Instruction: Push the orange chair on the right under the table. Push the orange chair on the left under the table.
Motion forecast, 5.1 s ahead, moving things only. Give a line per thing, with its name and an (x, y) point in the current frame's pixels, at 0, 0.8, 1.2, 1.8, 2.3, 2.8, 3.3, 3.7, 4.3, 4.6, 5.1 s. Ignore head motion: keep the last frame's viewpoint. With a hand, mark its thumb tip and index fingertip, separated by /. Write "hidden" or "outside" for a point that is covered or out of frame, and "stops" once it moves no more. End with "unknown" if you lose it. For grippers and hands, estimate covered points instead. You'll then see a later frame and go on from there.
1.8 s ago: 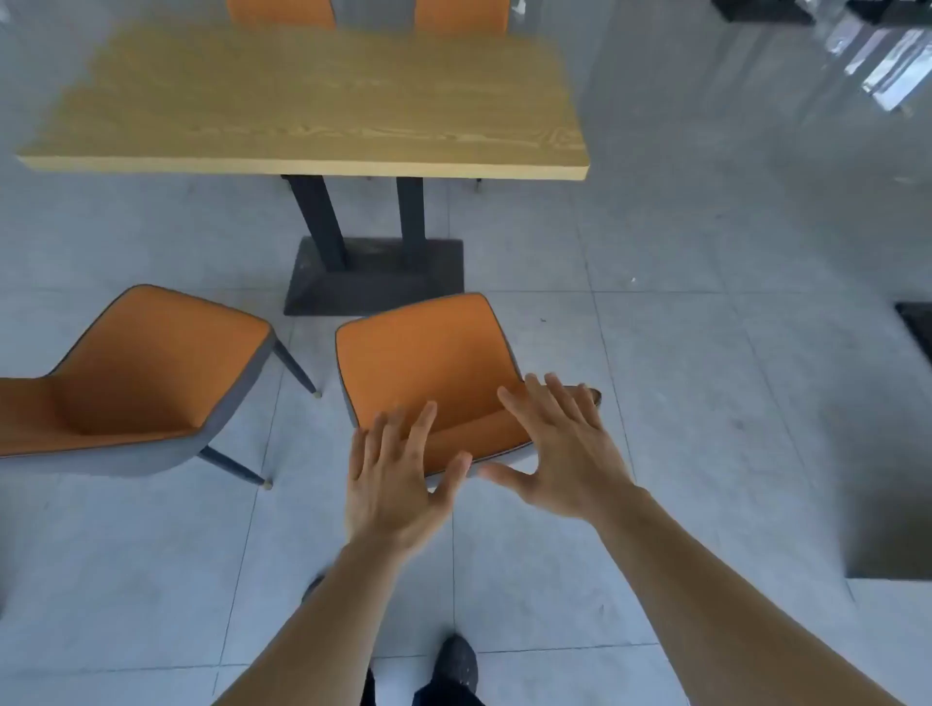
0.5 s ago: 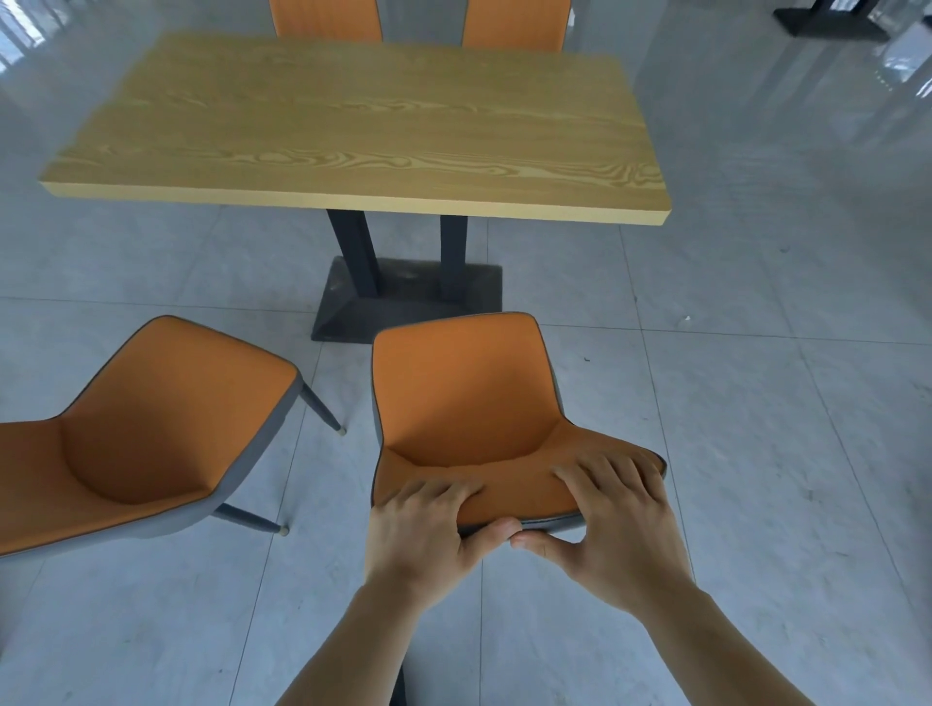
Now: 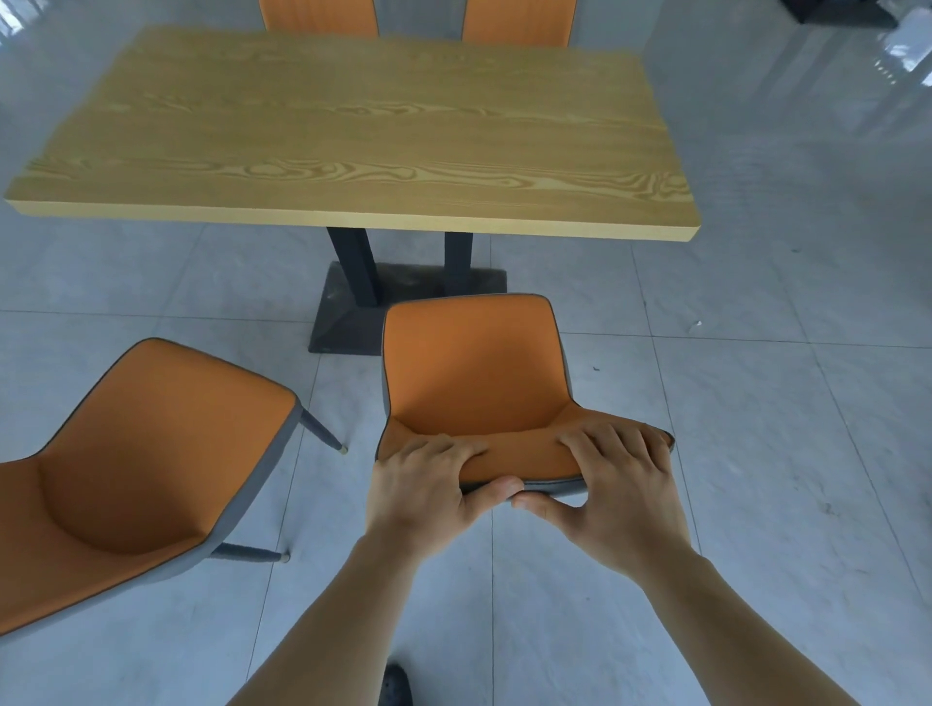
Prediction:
orange chair with grey back: (484, 393) (475, 343) (475, 346) (430, 358) stops
orange chair with grey back: (138, 473) (138, 473) (138, 473) (138, 473) (138, 473) (105, 482) (129, 421) (150, 363) (154, 316) (134, 315) (75, 301)
left hand: (516, 477)/(487, 437) (507, 405)/(484, 383) (508, 406)/(475, 372) (165, 447)/(175, 359) outside outside outside outside outside/(16, 320) outside/(14, 321) outside/(1, 297)
right hand: (518, 493)/(565, 448) (510, 422)/(554, 386) (509, 425)/(551, 367) (225, 484)/(331, 376) outside outside outside outside/(37, 403) outside/(100, 337) outside/(97, 337) outside/(64, 304)

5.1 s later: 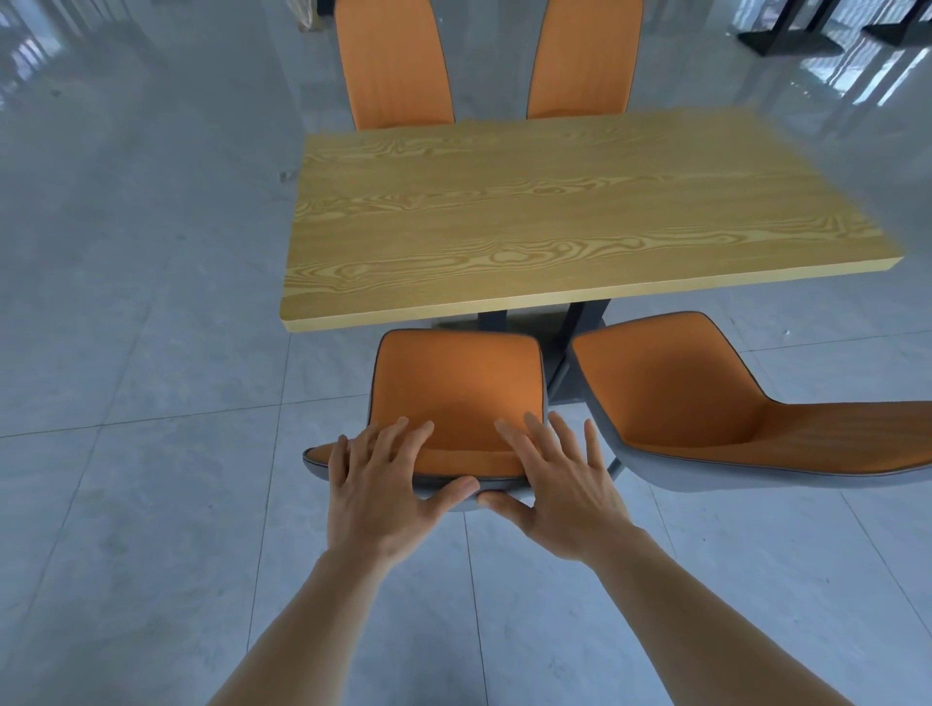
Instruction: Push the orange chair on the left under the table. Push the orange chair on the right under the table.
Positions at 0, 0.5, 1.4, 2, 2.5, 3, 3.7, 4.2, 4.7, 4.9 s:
orange chair with stained seat: (395, 66) (395, 66) (395, 66) (395, 66) (395, 66) (395, 66) (395, 66) (395, 66) (410, 73) (413, 80)
left hand: (470, 477)/(427, 422) (257, 361)/(229, 297) outside outside outside outside outside outside outside/(400, 8) outside/(404, 11)
right hand: (482, 493)/(497, 420) (299, 398)/(347, 305) outside outside outside outside outside outside outside/(375, 15) outside/(379, 17)

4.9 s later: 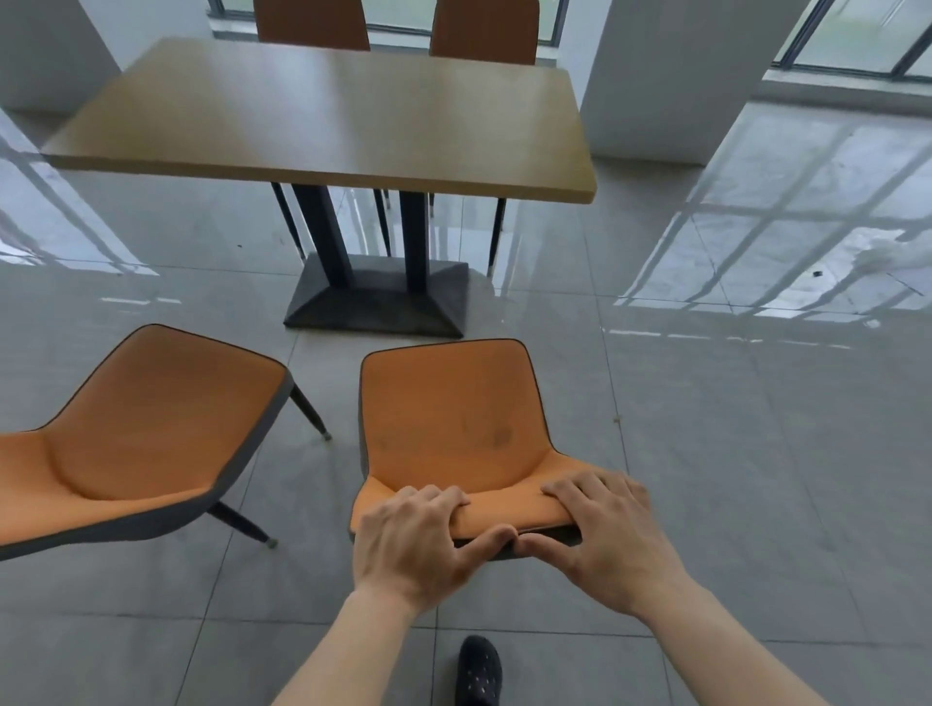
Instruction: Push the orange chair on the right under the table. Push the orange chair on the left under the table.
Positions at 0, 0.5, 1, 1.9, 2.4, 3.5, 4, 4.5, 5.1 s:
orange chair with stained seat: (459, 441) (452, 363) (453, 316) (453, 299) (453, 308) stops
orange chair with grey back: (138, 440) (138, 440) (138, 440) (138, 440) (138, 440) (138, 440) (138, 440) (95, 416) (146, 339)
left hand: (512, 528)/(463, 503) (471, 365)/(441, 363) (471, 283)/(443, 296) (466, 253)/(439, 267) (445, 241)/(423, 221) outside outside outside outside
right hand: (520, 534)/(538, 487) (480, 373)/(505, 364) (475, 291)/(505, 301) (472, 258)/(502, 271) (459, 254)/(496, 235) outside outside outside outside/(42, 343)

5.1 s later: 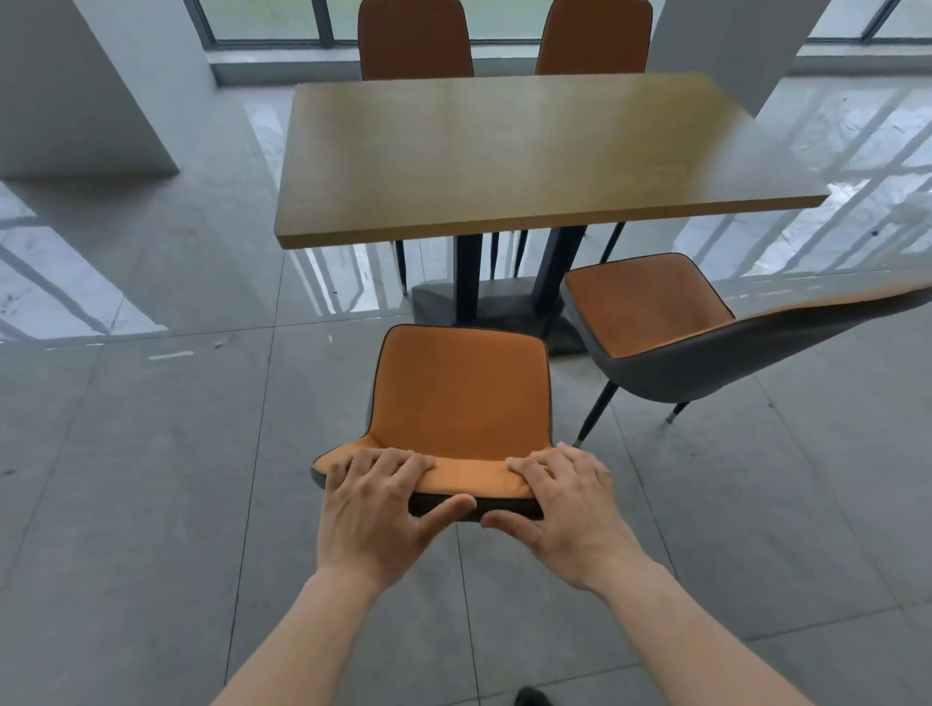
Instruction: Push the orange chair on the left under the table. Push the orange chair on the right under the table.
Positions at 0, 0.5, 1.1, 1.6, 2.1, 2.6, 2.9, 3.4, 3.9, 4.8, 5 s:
orange chair with grey back: (454, 422) (465, 347) (463, 348) (465, 351) (475, 356) stops
left hand: (467, 493)/(428, 472) (491, 335)/(457, 338) (483, 345)/(446, 329) (488, 348)/(448, 341) (529, 357)/(479, 357) (546, 360)/(493, 357) (540, 357)/(488, 354) (535, 356)/(482, 355) (535, 343)/(487, 323) (900, 275)/(811, 261) (890, 287)/(806, 285)
right hand: (487, 510)/(508, 460) (511, 341)/(517, 331) (491, 348)/(511, 320) (502, 349)/(516, 343) (544, 359)/(544, 351) (560, 361)/(558, 350) (555, 358)/(552, 347) (547, 359)/(549, 348) (553, 349)/(562, 313) (922, 284)/(860, 262) (903, 294)/(845, 280)

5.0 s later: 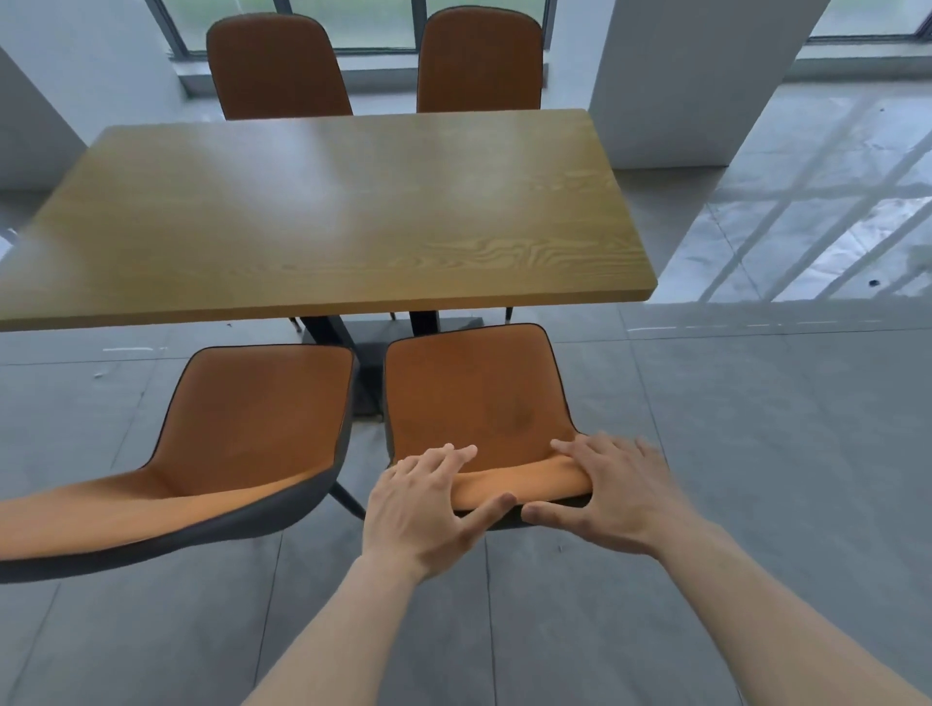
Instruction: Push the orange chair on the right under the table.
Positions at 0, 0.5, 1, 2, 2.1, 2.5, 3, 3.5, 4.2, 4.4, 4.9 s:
orange chair with stained seat: (484, 425) (477, 427) (464, 439) (459, 440) (459, 441) (416, 316) stops
left hand: (509, 493)/(475, 448) (492, 501)/(463, 479) (452, 519)/(435, 490) (452, 517)/(431, 491) (452, 514)/(431, 489) (411, 514)/(384, 424) outside outside outside outside outside
right hand: (525, 505)/(552, 437) (505, 509)/(544, 471) (467, 535)/(521, 488) (470, 536)/(518, 484) (471, 533)/(520, 483) (449, 536)/(505, 433) (30, 481)/(154, 333) outside outside outside outside

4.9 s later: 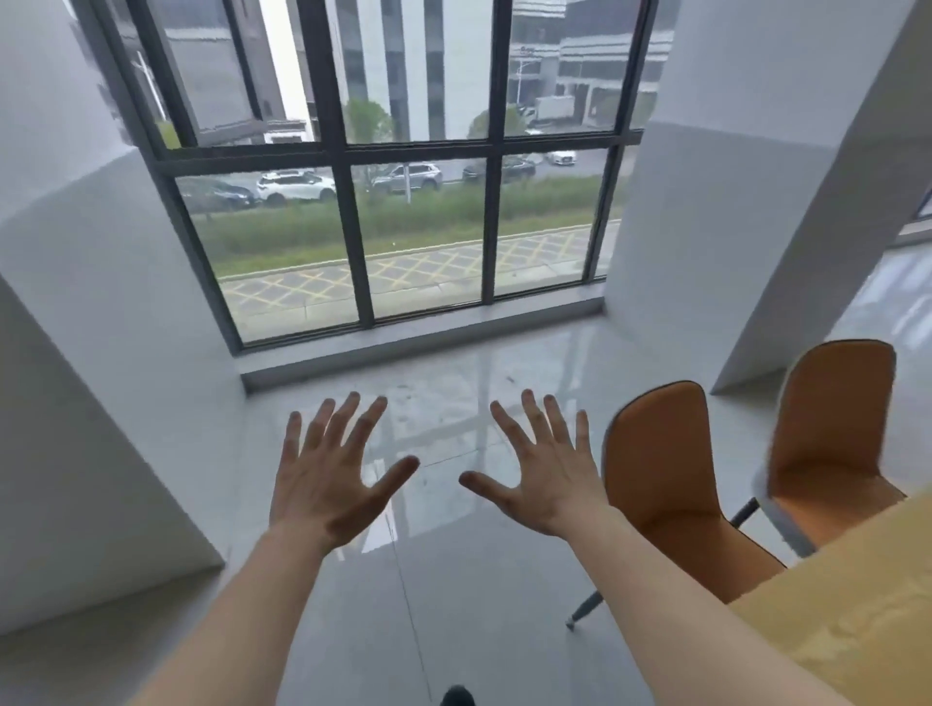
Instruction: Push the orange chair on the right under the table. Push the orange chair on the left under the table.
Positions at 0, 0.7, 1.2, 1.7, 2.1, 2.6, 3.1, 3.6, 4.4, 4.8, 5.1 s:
orange chair with grey back: (681, 502) (681, 502) (681, 502) (681, 502) (694, 494) (694, 504) (695, 500) (693, 507) (698, 526) stops
left hand: (410, 454)/(379, 390) (603, 263)/(609, 244) (747, 300)/(786, 296) (744, 368)/(797, 391) (685, 385)/(710, 420) (678, 386)/(683, 413) (686, 377)/(692, 403) (687, 379)/(693, 404) (694, 371)/(719, 403) (788, 331)/(824, 352) (860, 321)/(895, 344)
right hand: (465, 471)/(498, 396) (638, 284)/(685, 275) (763, 329)/(833, 351) (736, 394)/(775, 444) (672, 384)/(667, 433) (680, 389)/(659, 429) (686, 379)/(665, 419) (685, 376)/(666, 418) (687, 374)/(686, 422) (754, 340)/(769, 377) (830, 324)/(847, 359)

